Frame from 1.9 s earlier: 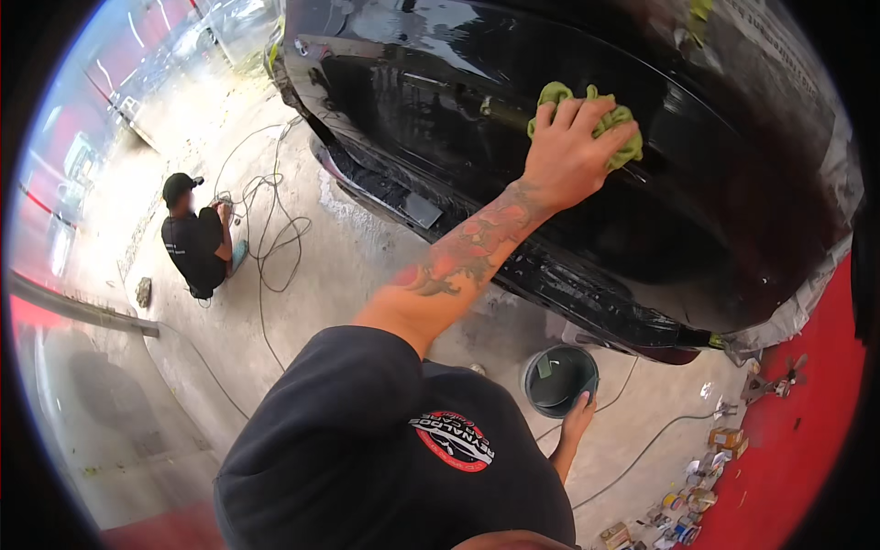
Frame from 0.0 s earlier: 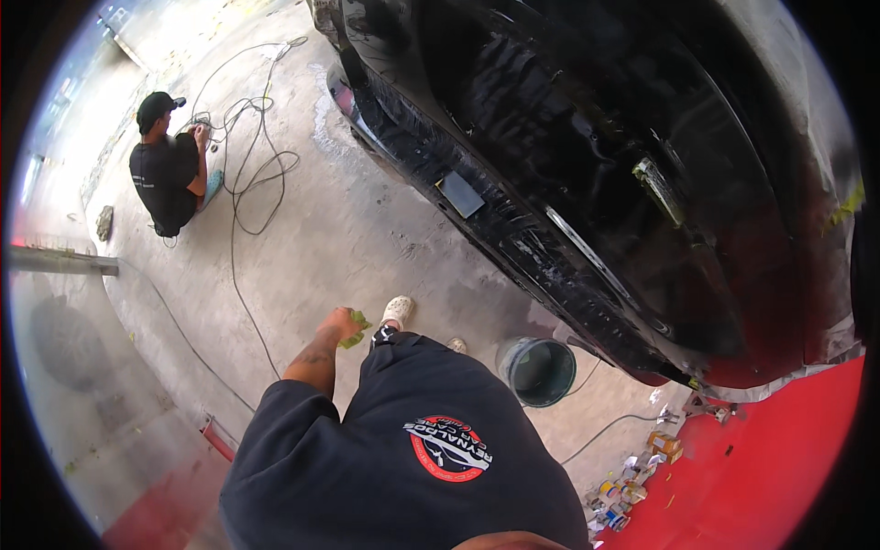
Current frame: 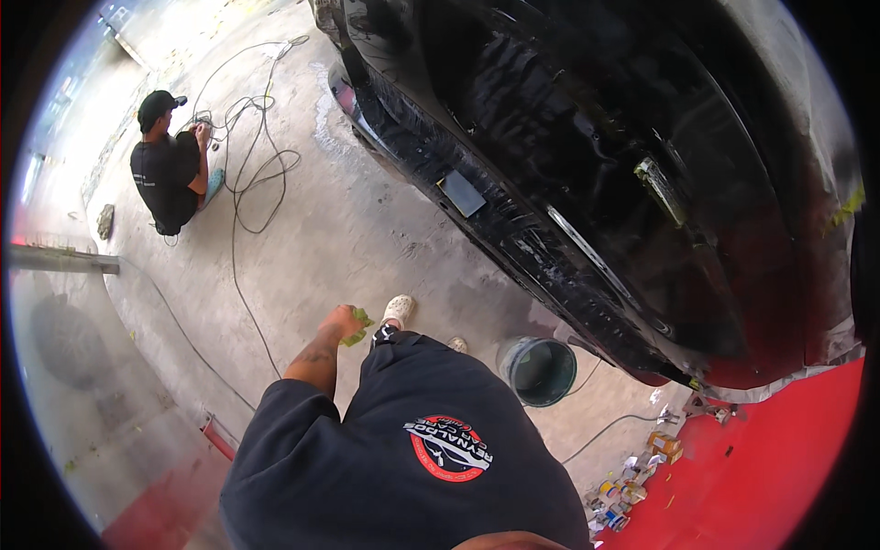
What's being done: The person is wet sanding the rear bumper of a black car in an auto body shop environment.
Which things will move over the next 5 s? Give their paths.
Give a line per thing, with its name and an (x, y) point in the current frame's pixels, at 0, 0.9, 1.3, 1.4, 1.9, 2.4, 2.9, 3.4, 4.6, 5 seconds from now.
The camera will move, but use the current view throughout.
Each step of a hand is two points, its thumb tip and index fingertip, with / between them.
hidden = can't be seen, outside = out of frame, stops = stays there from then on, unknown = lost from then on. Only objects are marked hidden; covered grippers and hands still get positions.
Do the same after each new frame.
yellow-green cloth: (356, 326) (361, 321) (365, 311) (364, 313) (357, 317) (348, 313) (352, 310) (348, 306) hidden hidden
dark grey sandpaper sheet: hidden hidden (518, 415) (517, 416) (507, 419) (499, 416) (491, 417) (487, 416) hidden hidden
black sanding block: hidden hidden (516, 414) (514, 415) (503, 417) (493, 413) (484, 414) (479, 412) (533, 375) (533, 375)
left hand: (365, 320)/(357, 312) (371, 317)/(361, 307) (378, 308)/(368, 298) (376, 309)/(367, 299) (368, 310)/(363, 299) (361, 307)/(361, 296) (367, 306)/(369, 297) (364, 305)/(366, 297) (284, 283)/(279, 266) (334, 258)/(321, 233)
right hand: (532, 424)/(523, 426) (523, 409)/(513, 413) (528, 405)/(520, 406) (525, 406)/(517, 407) (516, 409)/(509, 408) (511, 406)/(504, 407) (501, 407)/(494, 410) (497, 409)/(489, 412) (490, 354)/(494, 354) (512, 348)/(518, 347)

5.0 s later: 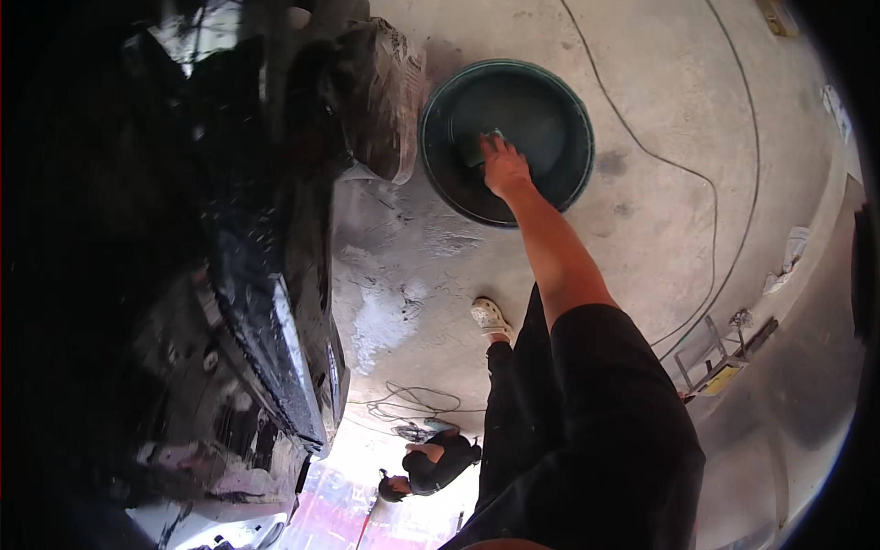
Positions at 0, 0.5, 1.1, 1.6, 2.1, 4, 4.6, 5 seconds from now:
yellow-green cloth: hidden hidden (452, 464) (441, 467) (431, 470) (434, 481) (430, 491) (436, 498)
green sanding block: (476, 148) (484, 173) outside hidden outside hidden (134, 412) (138, 443)
dark grey sandpaper sheet: hidden hidden (453, 446) (475, 437) (410, 454) (425, 466) (415, 479) (425, 482)
left hand: (407, 492)/(397, 489) (422, 512)/(409, 508) (458, 461)/(439, 455) (476, 443)/(466, 437) (426, 467)/(416, 460) (439, 479)/(433, 475) (435, 489)/(430, 485) (454, 482)/(447, 480)
right hand: (484, 157)/(482, 137) (502, 173)/(503, 157) outside unknown

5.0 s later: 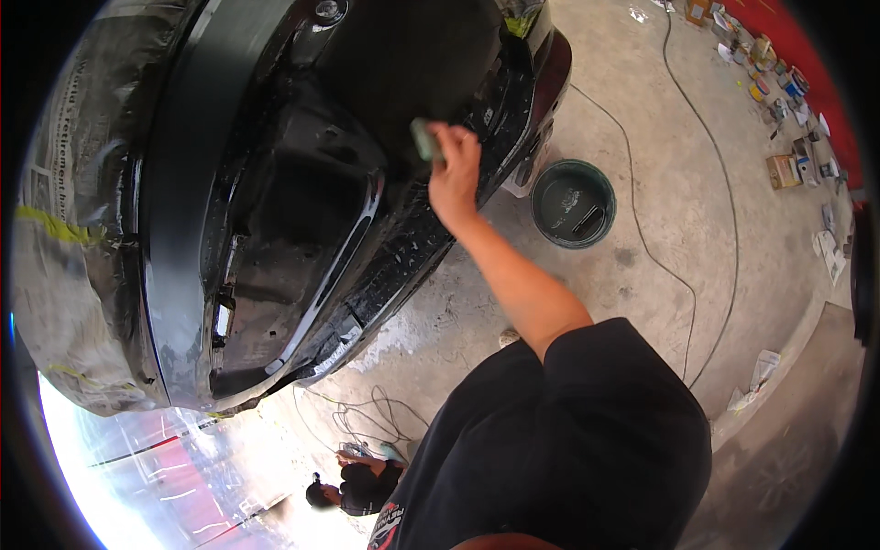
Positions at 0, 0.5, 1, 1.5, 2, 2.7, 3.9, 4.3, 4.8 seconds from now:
yellow-green cloth: (399, 456) (402, 467) (417, 462) (434, 456) (447, 485) hidden (339, 470) (340, 473) (341, 477)
green sanding block: (425, 140) (519, 33) (463, 106) (423, 200) (333, 181) (396, 172) (292, 363) (465, 173) (379, 244)
dark grey sandpaper sheet: (399, 436) (407, 445) (420, 451) (425, 429) (449, 465) hidden (338, 456) (339, 460) (340, 464)
left hand: (411, 465)/(404, 462) (408, 462)/(403, 458) (421, 468)/(415, 463) (430, 445)/(422, 440) (454, 478)/(449, 477) (434, 489)/(431, 485) (342, 470)/(340, 464) (336, 474)/(333, 469) (327, 479)/(325, 475)
right hand: (438, 153)/(430, 124) (529, 44)/(522, 18) (467, 114)/(469, 86) (434, 205)/(424, 185) (347, 194)/(322, 173) (408, 183)/(385, 160) (306, 364)/(289, 361) (459, 176)/(470, 157) (382, 250)/(376, 234)

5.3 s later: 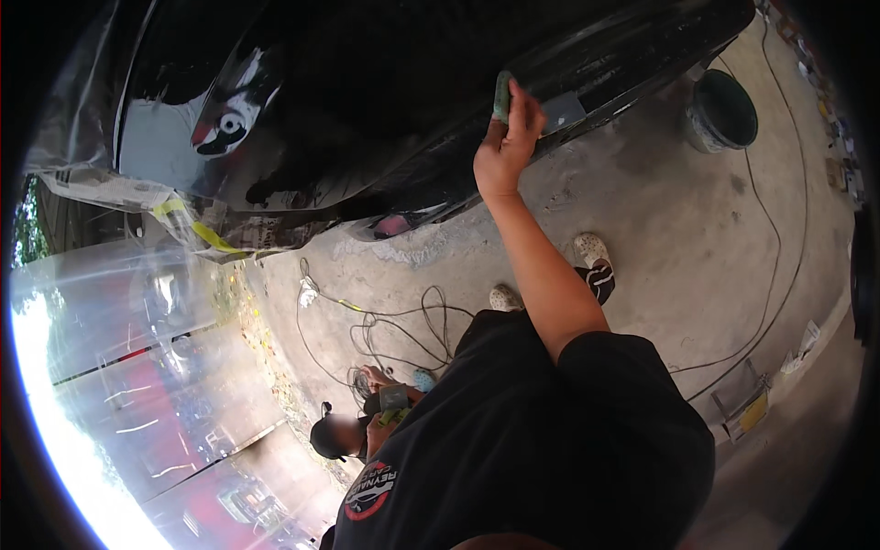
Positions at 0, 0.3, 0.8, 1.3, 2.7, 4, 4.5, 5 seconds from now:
yellow-green cloth: (393, 417) (370, 417) (389, 414) (385, 410) (390, 398) (398, 386) (411, 398) (410, 396)
green sanding block: (502, 99) (350, 205) (476, 98) (389, 163) (449, 86) (436, 119) (471, 102) (273, 220)
dark grey sandpaper sheet: (393, 397) (368, 394) (397, 396) (380, 381) (398, 380) (406, 364) (416, 373) (405, 368)
left hand: (394, 417)/(388, 410) (369, 413)/(363, 404) (394, 414)/(390, 408) (383, 401)/(381, 394) (396, 397)/(392, 391) (402, 384)/(396, 376) (412, 394)/(406, 384) (405, 390)/(399, 380)
right hand: (495, 119)/(507, 79) (372, 207)/(359, 184) (473, 111)/(476, 79) (394, 175)/(386, 146) (473, 95)/(441, 67) (473, 119)/(437, 95) (462, 105)/(466, 74) (303, 222)/(260, 214)

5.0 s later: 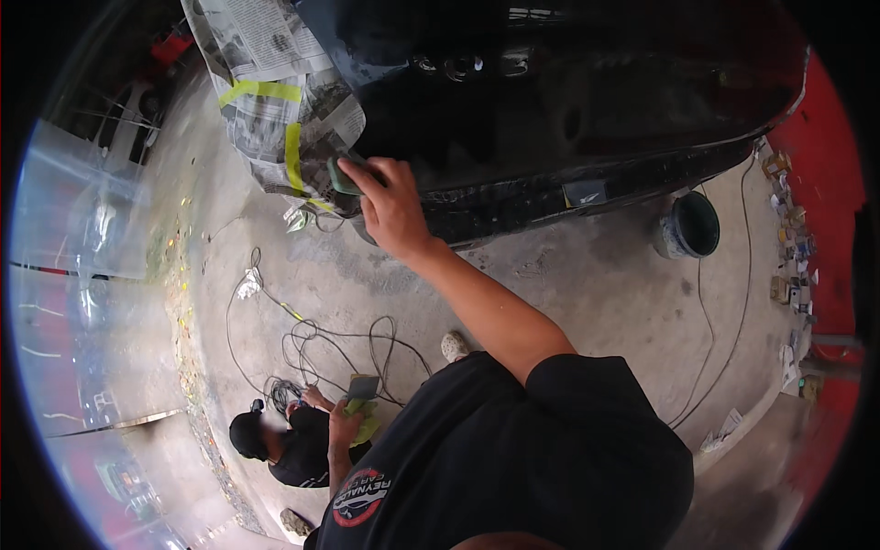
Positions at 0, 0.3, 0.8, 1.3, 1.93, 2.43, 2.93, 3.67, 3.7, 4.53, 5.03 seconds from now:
yellow-green cloth: (363, 418) (370, 426) (365, 409) (370, 421) (363, 413) (366, 431) (383, 435) (356, 428) (356, 430) (337, 409) (372, 414)
green sanding block: (345, 175) (632, 31) outside (621, 49) (321, 198) (352, 153) (391, 165) (481, 200) (477, 223) (412, 216) (728, 140)
dark grey sandpaper sheet: (363, 388) (376, 407) (371, 389) (371, 396) (357, 382) (365, 399) (382, 407) (355, 401) (355, 403) (338, 385) (371, 385)
left hand: (360, 411)/(352, 399) (374, 427)/(364, 419) (371, 407)/(364, 399) (371, 414)/(366, 405) (362, 405)/(357, 396) (365, 419)/(360, 410) (381, 426)/(374, 418) (358, 426)/(354, 417) (356, 426)/(352, 416) (340, 409)/(337, 400) unknown
right hand: (370, 192)/(342, 160) (620, 30)/(643, 14) (396, 28)/outside (612, 53)/(633, 26) (355, 204)/(327, 173) (386, 165)/(345, 136) (396, 180)/(369, 170) (509, 197)/(488, 184) (499, 221)/(480, 211) (425, 226)/(416, 206) (725, 136)/(738, 131)

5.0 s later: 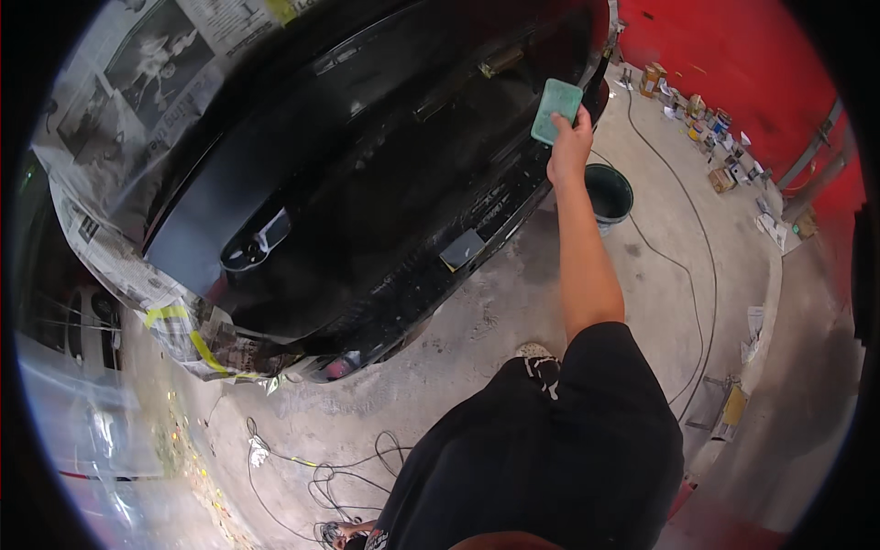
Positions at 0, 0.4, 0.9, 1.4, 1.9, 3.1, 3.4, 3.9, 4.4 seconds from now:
yellow-green cloth: (396, 518) (423, 509) (463, 493) (508, 517) (552, 513) (572, 480) (579, 482) (558, 486) (557, 483)
green sanding block: (557, 111) (487, 2) (456, 118) (329, 150) (288, 391) (279, 276) (359, 309) (380, 324) (267, 334)
dark grey sandpaper sheet: (383, 495) (406, 484) (442, 465) (495, 504) (524, 504) (543, 473) (549, 479) (528, 482) (529, 477)
right hand: (550, 111)/(562, 95) (485, 22)/outside (463, 133)/(454, 102) (350, 168)/(325, 131) (306, 382)/(289, 381) (304, 270)/(283, 287) (368, 294)/(354, 304) (371, 314)/(361, 320) (275, 330)/(262, 330)

